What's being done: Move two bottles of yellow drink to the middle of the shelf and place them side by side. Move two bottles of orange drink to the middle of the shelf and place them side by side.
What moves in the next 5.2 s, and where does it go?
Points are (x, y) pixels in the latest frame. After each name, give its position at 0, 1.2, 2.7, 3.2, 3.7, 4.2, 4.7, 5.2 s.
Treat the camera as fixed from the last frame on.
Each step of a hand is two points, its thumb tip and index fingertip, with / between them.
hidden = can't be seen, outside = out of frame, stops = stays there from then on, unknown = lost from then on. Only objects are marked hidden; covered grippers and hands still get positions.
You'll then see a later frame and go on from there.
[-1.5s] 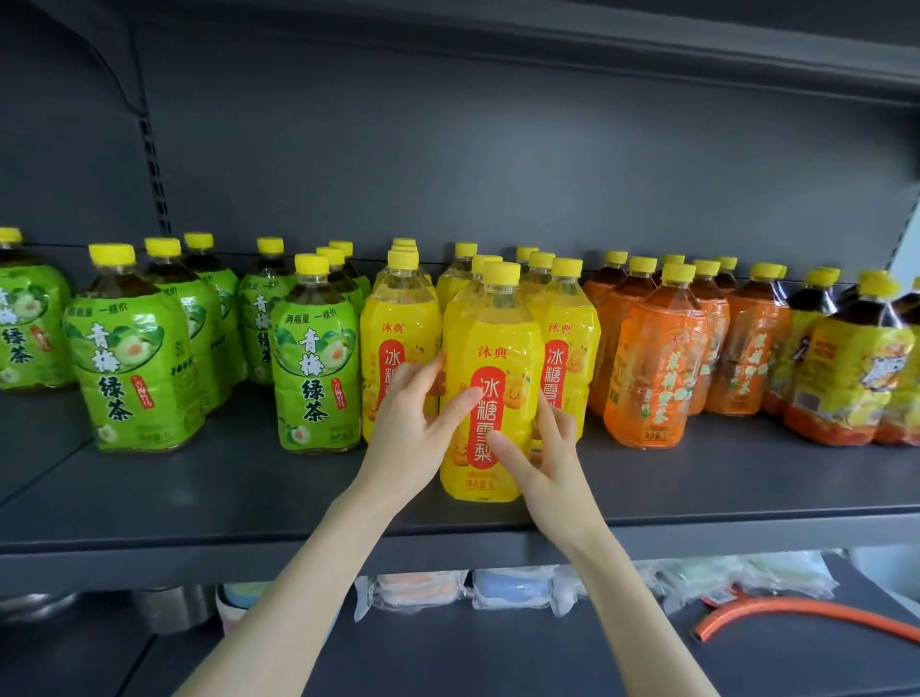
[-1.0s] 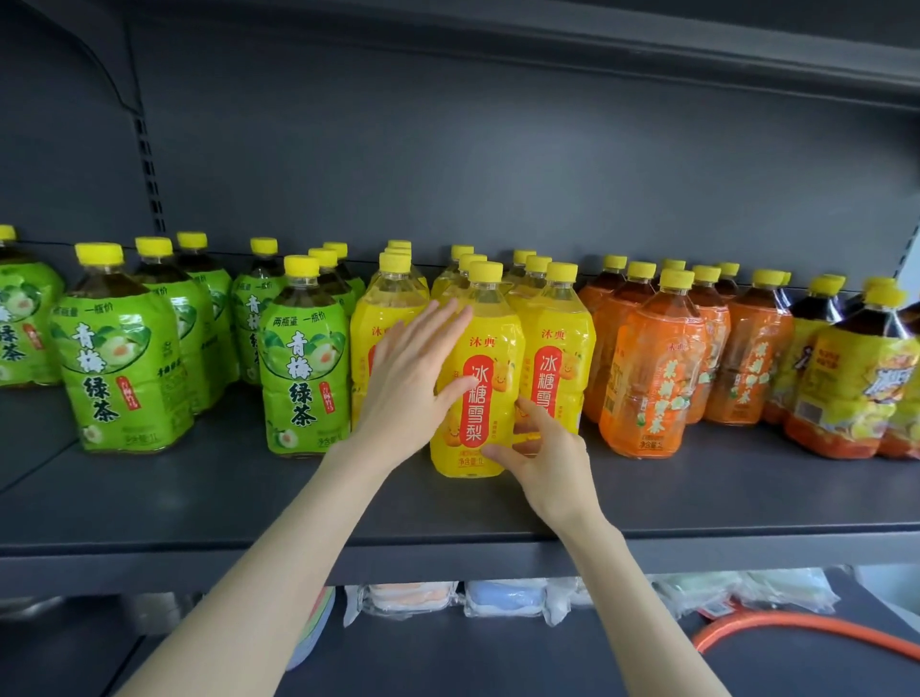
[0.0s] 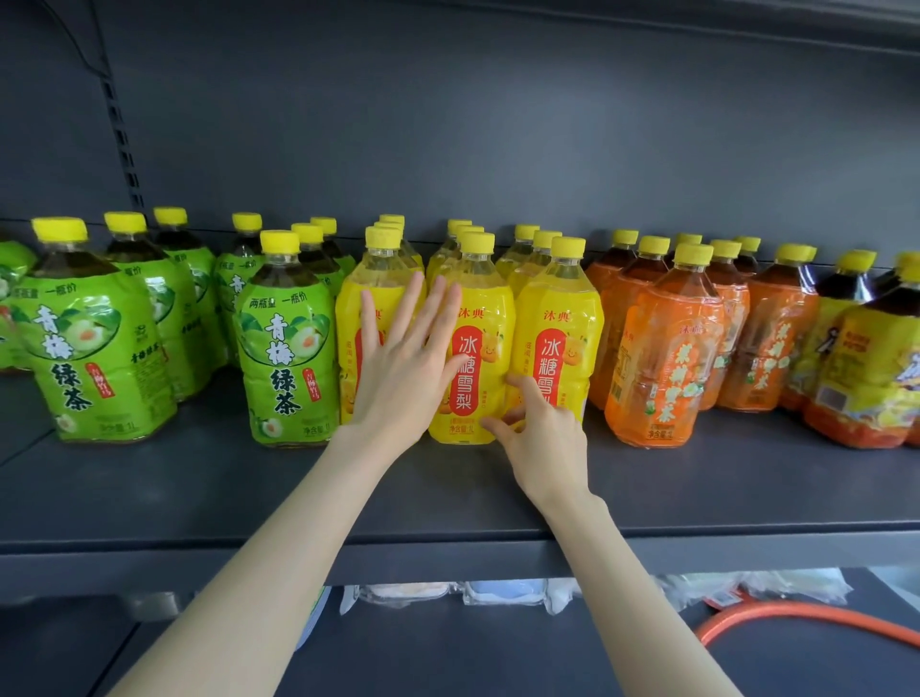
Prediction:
left hand: (466, 352)/(448, 282) (447, 410)/(436, 396) outside outside outside outside outside unknown
right hand: (483, 408)/(507, 371) (531, 402)/(537, 380) outside outside outside outside outside unknown

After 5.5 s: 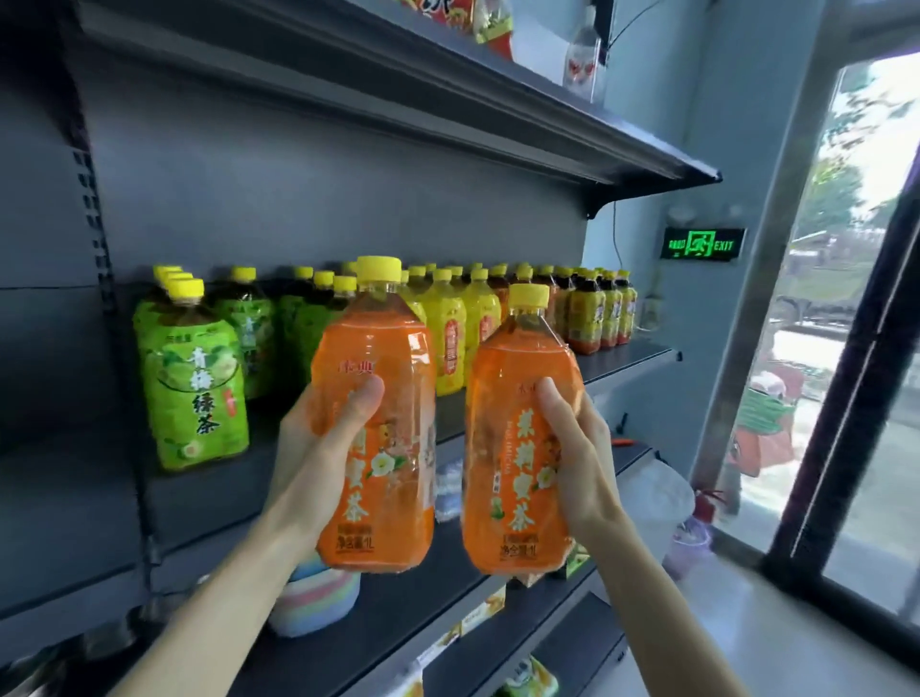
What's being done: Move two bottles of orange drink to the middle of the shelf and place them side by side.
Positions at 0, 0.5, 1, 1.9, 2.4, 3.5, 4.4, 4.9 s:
orange jasmine tea bottle: (520, 437) (659, 350) (649, 325) (598, 318) (568, 317) stops
orange jasmine tea bottle: (374, 424) (578, 337) (603, 322) (595, 324) (572, 326) (582, 326) (584, 318) (572, 315)
left hand: (384, 384)/(382, 367) (593, 316)/(576, 311) (618, 305)/(591, 301) (619, 309)/(573, 310) (590, 315)/(557, 310) (605, 312)/(560, 308) (590, 312)/(580, 286) (577, 317)/(576, 287)
right hand: (538, 389)/(524, 382) (670, 323)/(656, 328) (651, 306)/(639, 310) (595, 309)/(588, 308) (574, 323)/(561, 309) (592, 319)/(579, 311) (591, 345)/(591, 315) (582, 336)/(584, 312)

